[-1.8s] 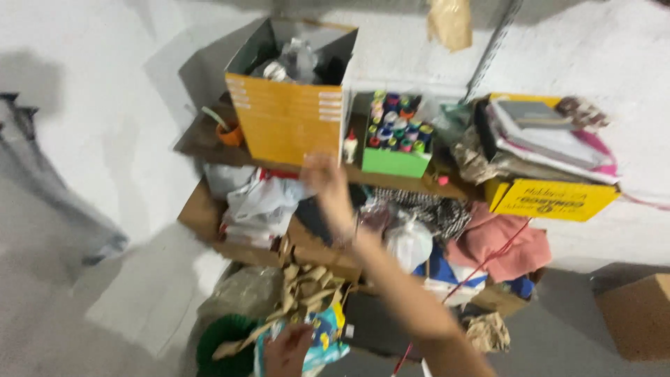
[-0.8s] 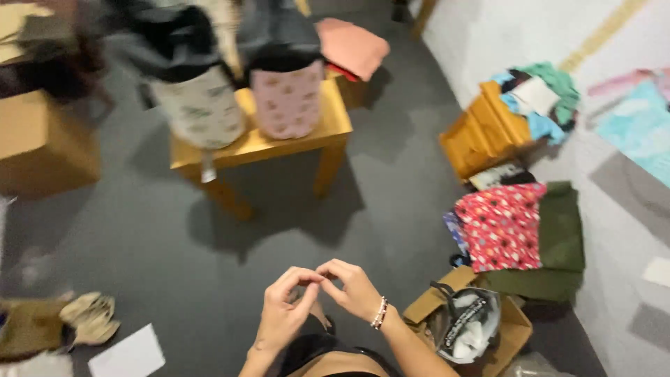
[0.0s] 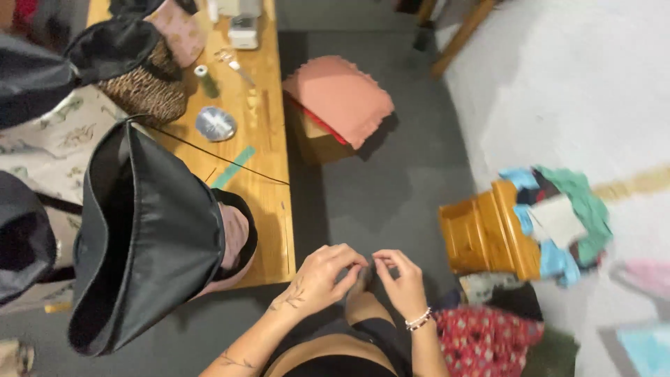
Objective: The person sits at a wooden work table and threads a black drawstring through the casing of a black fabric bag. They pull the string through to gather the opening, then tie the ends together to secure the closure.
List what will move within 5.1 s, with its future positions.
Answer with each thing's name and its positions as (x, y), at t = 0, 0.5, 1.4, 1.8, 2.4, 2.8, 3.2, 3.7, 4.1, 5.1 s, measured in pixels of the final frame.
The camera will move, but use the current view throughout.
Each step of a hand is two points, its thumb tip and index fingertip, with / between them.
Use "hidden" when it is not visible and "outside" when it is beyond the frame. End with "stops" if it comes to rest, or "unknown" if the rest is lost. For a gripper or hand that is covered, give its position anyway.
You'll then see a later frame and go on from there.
translucent plastic bag of hardware: (216, 124) (216, 124) (261, 129) (262, 118) (262, 125) (252, 127) (264, 138) (267, 123) (264, 119) (265, 113)
tangled bundle of black cord: hidden hidden hidden hidden (258, 100) (257, 108) (255, 117) (253, 98) (241, 48) (269, 81)
left hand: (357, 267)/(364, 266) (357, 164)/(356, 161) (238, 106)/(233, 97) (254, 92)/(250, 97) (260, 105)/(252, 99) (251, 114)/(236, 115) (261, 136)/(251, 128) (262, 116)/(247, 112) (262, 115)/(247, 111) (265, 118)/(252, 114)
right hand: (378, 261)/(374, 258) (363, 126)/(358, 126) (260, 83)/(255, 80) (262, 57)/(264, 57) (277, 99)/(257, 90) (262, 110)/(249, 112) (257, 109)/(244, 110) (250, 81)/(254, 86) (234, 37)/(230, 37) (274, 68)/(274, 65)

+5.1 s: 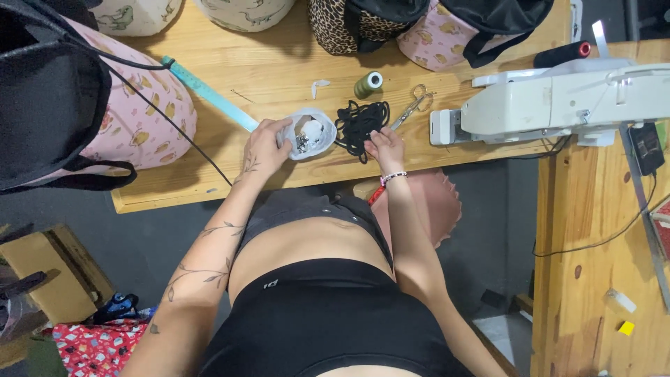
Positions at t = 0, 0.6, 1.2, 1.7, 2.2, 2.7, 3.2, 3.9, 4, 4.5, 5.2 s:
tangled bundle of black cord: (361, 127) (360, 124) (360, 124) (358, 121) (363, 134) (405, 152) (427, 159) (443, 156) (440, 156) (439, 161) (430, 161)
left hand: (286, 143)/(291, 124) (288, 143)/(292, 124) (287, 143)/(292, 125) (288, 141)/(293, 122) (292, 140)/(293, 121) (380, 207)/(373, 145) (330, 185)/(347, 182) (323, 238)/(306, 169) (325, 244)/(302, 174) (325, 253)/(294, 176) (297, 239)/(268, 169)
right hand: (372, 132)/(382, 129) (344, 171)/(357, 132) (343, 173)/(358, 132) (336, 153)/(358, 106) (366, 134)/(374, 124) (432, 133)/(402, 115) (457, 156)/(441, 115) (469, 152)/(459, 116) (465, 153)/(455, 117) (466, 157)/(455, 122) (457, 155)/(444, 120)

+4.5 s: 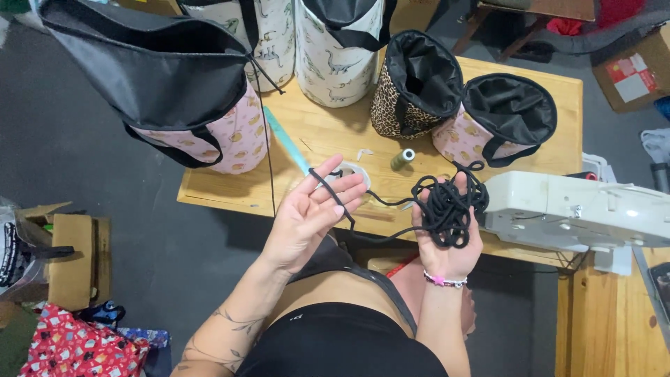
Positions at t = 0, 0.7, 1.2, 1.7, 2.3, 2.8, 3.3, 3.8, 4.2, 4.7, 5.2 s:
tangled bundle of black cord: (449, 206) (442, 206) (441, 203) (442, 201) (451, 201) (433, 194) (390, 205) stops
black drawstring: (265, 136) (265, 136) (265, 136) (265, 136) (265, 136) (265, 136) (270, 153) (289, 167) (316, 187) (340, 190) (350, 198)
left hand: (345, 214)/(339, 159) (328, 195)/(324, 148) (319, 193)/(316, 148) (286, 180)/(311, 166) (336, 194)/(333, 189) (283, 171)/(263, 150) (283, 195)/(284, 196) (305, 175)/(318, 178) (182, 155)/(188, 150) (157, 152)/(161, 149) (169, 151)/(180, 150)
right hand: (471, 207)/(465, 178) (464, 205)/(457, 176) (461, 202)/(453, 173) (463, 200)/(457, 172) (472, 198)/(465, 171) (449, 188)/(446, 176) (395, 209)/(403, 195) (324, 221)/(322, 192) (487, 204)/(475, 218) (523, 207)/(524, 215) (524, 208)/(520, 217)

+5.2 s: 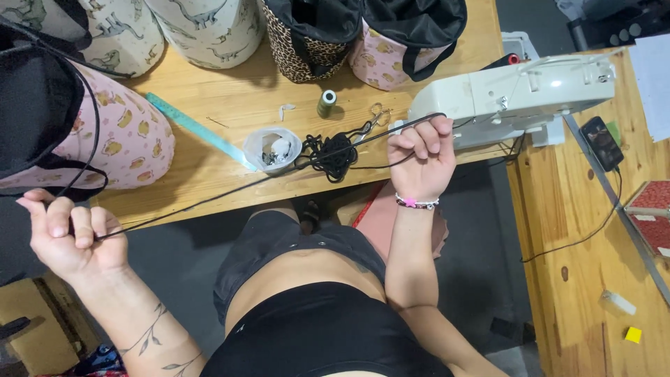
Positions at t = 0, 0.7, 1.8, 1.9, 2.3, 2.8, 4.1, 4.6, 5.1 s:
black drawstring: (262, 180) (243, 185) (255, 202) (258, 185) (277, 196) (288, 173) (252, 156) (227, 156) (186, 168)
small white plastic pouch: (280, 148) (280, 148) (280, 148) (280, 148) (280, 148) (280, 148) (280, 148) (282, 149) (293, 142)
left hand: (24, 201)/(37, 195) (23, 196)/(58, 213) (163, 169)/(174, 184) (211, 197)/(182, 188) (284, 201)/(290, 193) (247, 195)/(253, 192) (207, 162)/(212, 166) (204, 153)/(202, 150) (262, 162)/(267, 145)
right hand: (448, 122)/(446, 134) (451, 120)/(454, 114) (374, 143)/(366, 141) (339, 157)/(325, 162) (287, 196)/(280, 194) (340, 160)/(339, 156) (335, 140)/(336, 137) (283, 159)/(285, 143) (308, 144)/(303, 140)

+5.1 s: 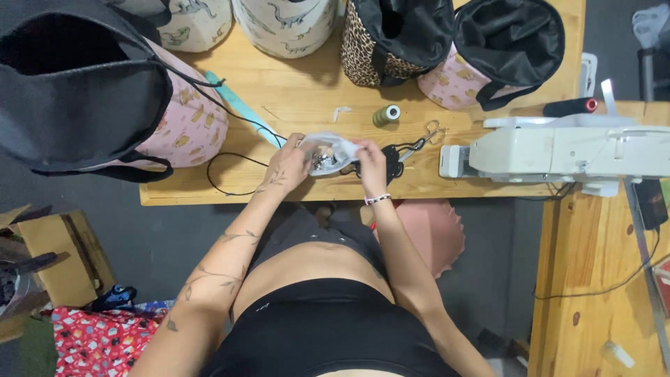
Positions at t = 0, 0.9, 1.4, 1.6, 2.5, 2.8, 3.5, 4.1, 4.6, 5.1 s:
small white plastic pouch: (343, 148) (361, 143) (352, 150) (352, 152) (353, 157) (353, 159) (355, 164) (362, 165) (360, 164) (340, 161)
left hand: (311, 163)/(319, 147) (309, 155)/(318, 157) (301, 164)/(305, 159) (302, 166)/(302, 159) (315, 173)/(314, 153) (309, 164)/(308, 161) (312, 158)/(326, 142) (300, 163)/(299, 155) (317, 158)/(323, 148) (322, 146)/(319, 140)
right hand: (358, 151)/(353, 147) (379, 143)/(378, 139) (368, 148)/(368, 143) (368, 150)/(368, 146) (367, 156)/(366, 152) (369, 157)/(368, 153) (371, 162)/(370, 158) (377, 163)/(378, 159) (375, 162)/(374, 158) (359, 163)/(359, 155)

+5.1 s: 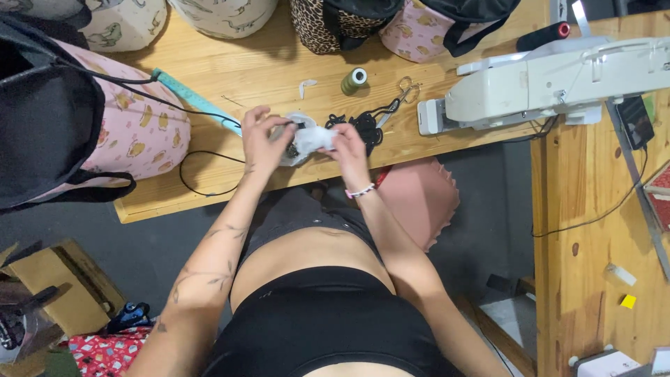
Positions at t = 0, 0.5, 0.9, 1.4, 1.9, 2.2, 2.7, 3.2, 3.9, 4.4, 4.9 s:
black drawstring: (206, 152) (206, 152) (206, 152) (206, 152) (206, 152) (206, 152) (206, 152) (206, 152) (206, 152) (199, 131) (234, 111)
large pink bag with black fabric top: (75, 120) (75, 120) (75, 120) (75, 120) (75, 120) (75, 120) (34, 92) (112, 105) (99, 89) (61, 89) (65, 89)
small white plastic pouch: (314, 139) (292, 131) stops
small black cord lock: (292, 126) (283, 140) (322, 153) (334, 174) (313, 199) (304, 173) hidden hidden hidden hidden hidden
left hand: (292, 127)/(288, 121) (285, 142)/(279, 132) (319, 158)/(319, 143) (331, 182)/(324, 167) (305, 215)/(306, 206) (212, 209)/(203, 205) (29, 137)/(11, 134) outside outside (94, 100)/(72, 57) (85, 109)/(78, 94)
right hand: (335, 137)/(333, 129) (364, 125)/(358, 117) (388, 109)/(394, 106) (349, 169)/(344, 145) (315, 187)/(310, 177) (306, 162)/(299, 168) (46, 138)/(2, 101) (79, 100)/(93, 93) (91, 92)/(77, 70) (97, 91)/(105, 99) (181, 75)/(190, 75)

